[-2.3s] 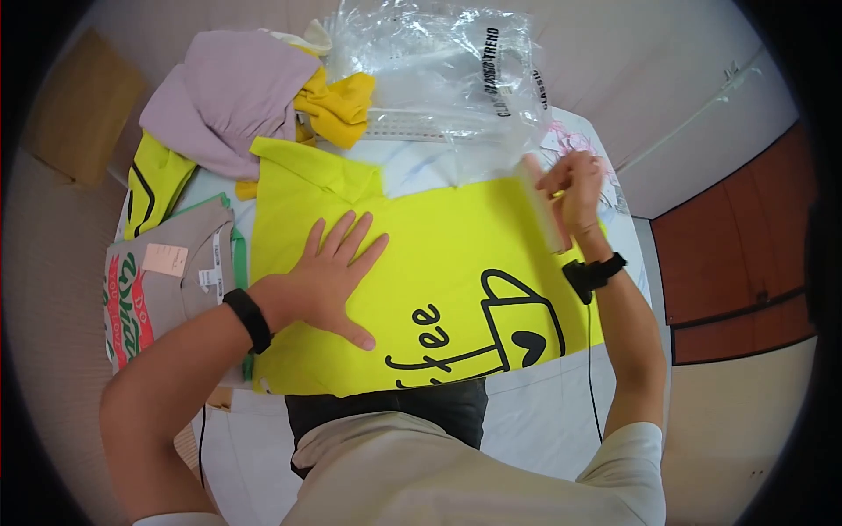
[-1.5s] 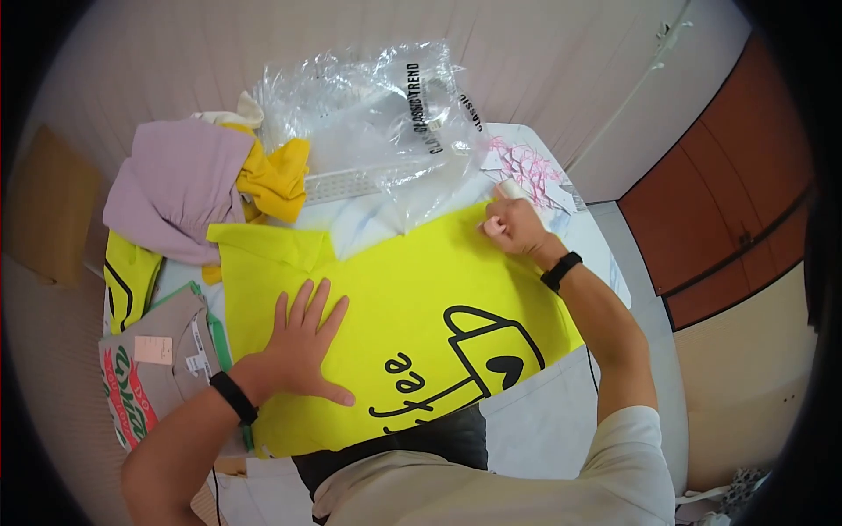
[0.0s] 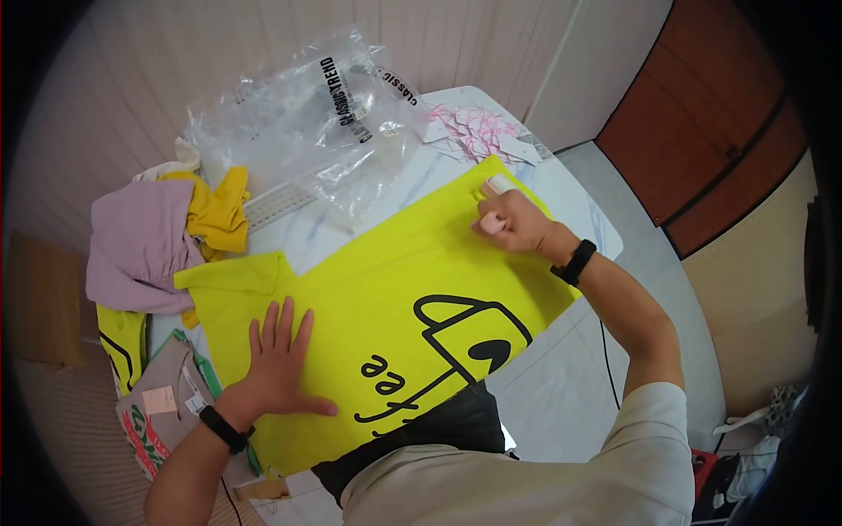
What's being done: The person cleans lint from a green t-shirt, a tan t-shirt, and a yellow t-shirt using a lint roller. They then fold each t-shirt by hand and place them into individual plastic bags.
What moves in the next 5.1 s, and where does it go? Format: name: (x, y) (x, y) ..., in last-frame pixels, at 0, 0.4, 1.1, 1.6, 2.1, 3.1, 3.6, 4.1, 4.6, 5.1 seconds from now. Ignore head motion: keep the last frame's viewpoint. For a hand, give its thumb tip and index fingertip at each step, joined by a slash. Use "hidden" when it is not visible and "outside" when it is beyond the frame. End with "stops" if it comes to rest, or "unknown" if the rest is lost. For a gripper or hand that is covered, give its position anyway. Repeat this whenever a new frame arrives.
neon yellow t-shirt with coffee print: hidden (380, 322) (377, 304) (381, 309) (385, 315) (376, 339) (375, 345) (220, 100) (307, 287) (324, 322)
pink-handled lint roller: (497, 195) (538, 190) (433, 287) (515, 181) (510, 273) (533, 181) (571, 161) (651, 18) (573, 221) (585, 244)
right hand: (481, 225)/(501, 225) (502, 218)/(500, 215) (408, 350)/(402, 342) (500, 189)/(509, 193) (503, 322)/(501, 325) (488, 205)/(482, 196) (518, 178)/(519, 175) outside (547, 243)/(540, 249) (557, 269)/(549, 267)

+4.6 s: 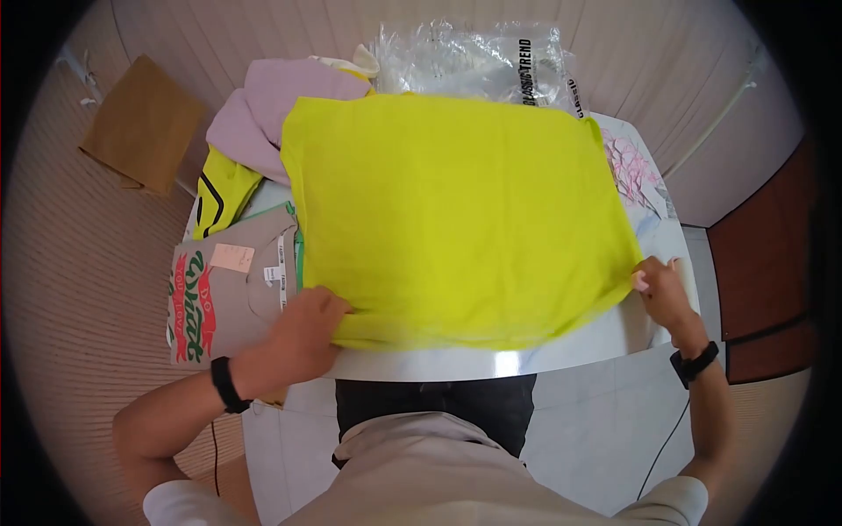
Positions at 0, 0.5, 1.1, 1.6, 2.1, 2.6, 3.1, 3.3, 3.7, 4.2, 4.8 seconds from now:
neon yellow t-shirt with coffee print: (454, 217) (451, 255) (446, 240) (440, 216) (408, 225) (388, 220) (364, 223) (350, 221) (356, 219) (373, 227) (380, 227)
pink-handled lint roller: (676, 274) (677, 298) (645, 244) (607, 239) (458, 266) (417, 283) (320, 323) (365, 270) (349, 274) (343, 325) (471, 258)
left hand: (339, 343)/(344, 314) (353, 398)/(346, 376) (391, 292)/(388, 231) (383, 240)/(384, 186) (394, 415)/(404, 374) (360, 390)/(363, 384) (356, 389)/(359, 378) (359, 386)/(357, 374) (364, 390)/(347, 377) (372, 388)/(355, 377) (372, 383)/(350, 380)
right hand: (649, 283)/(643, 285) (647, 310)/(642, 305) (614, 259)/(597, 235) (608, 238)/(595, 217) (475, 241)/(458, 234) (441, 194)/(430, 224) (333, 229)/(326, 269) (373, 166)/(361, 205) (358, 164)/(342, 209) (365, 227)/(348, 271) (526, 169)/(493, 203)

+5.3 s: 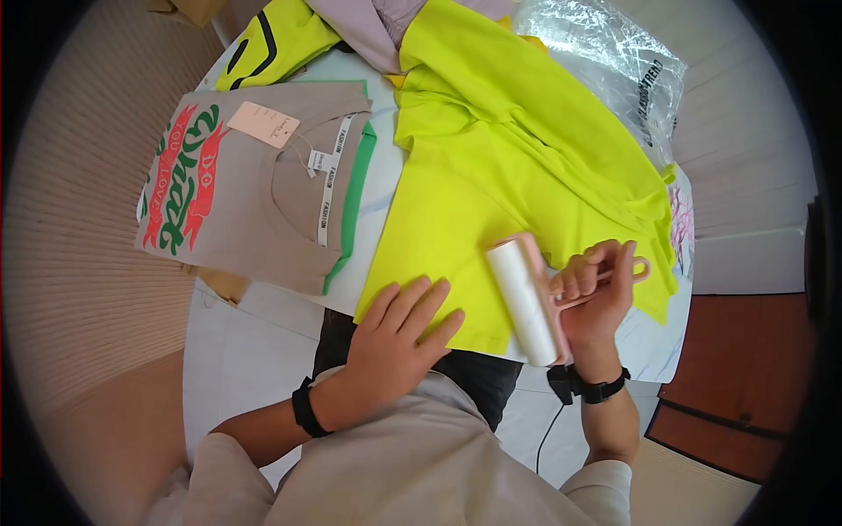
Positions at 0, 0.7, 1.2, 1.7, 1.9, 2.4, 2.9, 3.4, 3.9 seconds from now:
neon yellow t-shirt with coffee print: (513, 171) (513, 159) (483, 166) (478, 148) (479, 151) (533, 173) (538, 188) (525, 185) (518, 184)
pink-handled lint roller: (533, 299) (425, 214) (453, 109) (437, 95) (438, 92) (460, 173) (523, 185) (508, 176) (487, 191)
left hand: (442, 351)/(455, 316) (443, 330)/(444, 291) (449, 350)/(441, 302) (451, 359)/(443, 307) (450, 353)/(443, 309) (430, 300)/(415, 259) (411, 241)/(438, 136) (410, 184)/(426, 105) (420, 127)/(434, 88)
right hand: (638, 241)/(598, 258) (470, 87)/(444, 136) (485, 9)/(482, 41) (448, 1)/(453, 26) outside/(470, 20) (548, 103)/(525, 138) (624, 137)/(596, 157) (603, 118)/(574, 141) (587, 131)/(556, 158)

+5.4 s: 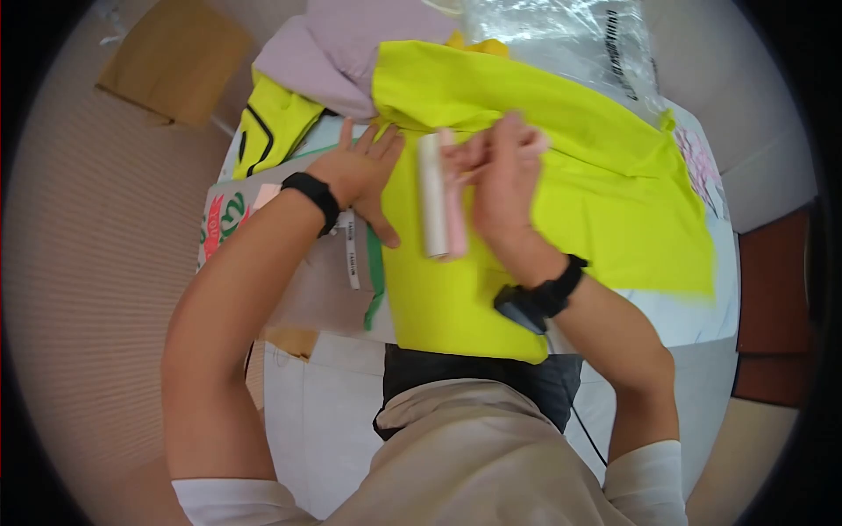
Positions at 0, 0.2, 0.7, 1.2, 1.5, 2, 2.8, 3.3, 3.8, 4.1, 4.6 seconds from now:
neon yellow t-shirt with coffee print: (533, 197) (539, 199) (526, 201) (551, 201) (554, 201) (561, 199) (578, 213) (579, 212) (579, 211) (580, 213) (592, 223)
pink-handled lint roller: (446, 192) (450, 206) (642, 236) (606, 239) (638, 264) (600, 251) (688, 268) (718, 295) (681, 286) (720, 307) (681, 281)
left hand: (383, 246)/(395, 137) (381, 249)/(396, 137) (383, 248)/(395, 137) (498, 289)/(502, 174) unknown
right hand: (506, 113)/(489, 145) (504, 126)/(486, 157) (711, 198)/(693, 217) (681, 189)/(654, 217) (711, 224)/(689, 246) (658, 195)/(639, 219) (754, 251)/(731, 256) (765, 276)/(751, 285) (746, 266)/(727, 276) (770, 294)/(754, 302) (741, 257)/(721, 265)

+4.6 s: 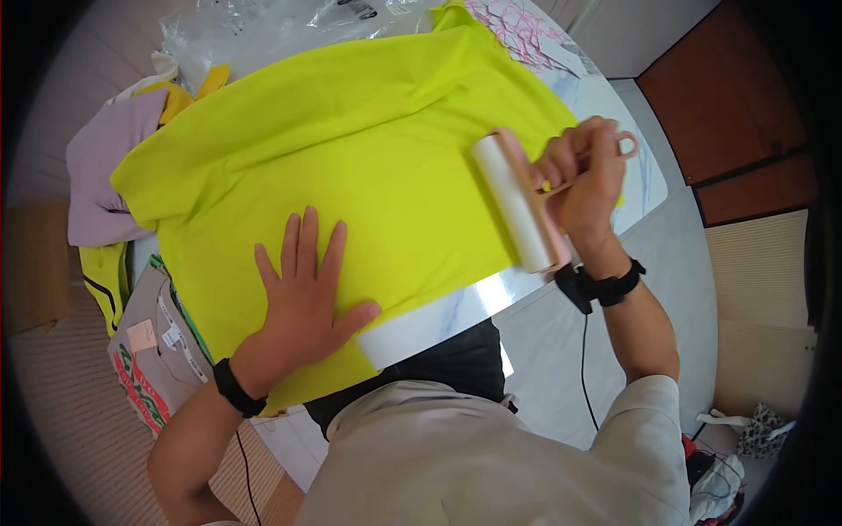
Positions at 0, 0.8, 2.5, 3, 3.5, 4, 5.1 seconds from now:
neon yellow t-shirt with coffee print: (368, 197) (327, 200) (223, 221) (243, 246) (247, 248) (264, 245) (312, 225)
pink-handled lint roller: (524, 201) (521, 174) hidden (199, 251) (172, 290) (182, 266) (196, 261)
left hand: (369, 309)/(335, 229) (401, 350)/(366, 275) (336, 374)/(297, 317) (328, 366)/(272, 313) (285, 361)/(272, 376) (287, 355)/(271, 368) (206, 336)/(169, 251)
right hand: (609, 120)/(581, 147) (642, 101)/(600, 119) (487, 133)/(481, 175) (176, 149)/(208, 180) (152, 208)/(169, 224) (185, 170)/(199, 195) (218, 174)/(226, 198)

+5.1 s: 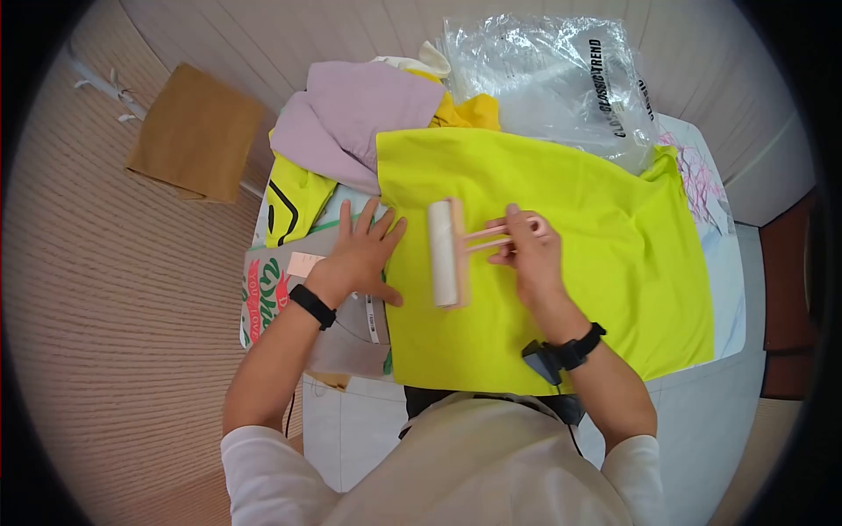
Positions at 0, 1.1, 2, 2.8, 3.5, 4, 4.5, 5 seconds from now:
neon yellow t-shirt with coffee print: (533, 270) (521, 263) hidden (538, 276) (546, 275) (551, 275) (549, 272) (547, 269)
pink-handled lint roller: (454, 251) (599, 252) (695, 267) (600, 269) (676, 275) (716, 284) (590, 320) (669, 320)
left hand: (395, 303)/(398, 220) (437, 320)/(453, 222) unknown
right hand: (512, 206)/(502, 223) (665, 225)/(653, 237) (741, 258)/(732, 267) (658, 221)/(647, 237) (727, 256)/(717, 267) (763, 278)/(753, 286) (658, 287)/(643, 299) (724, 302)/(712, 314)

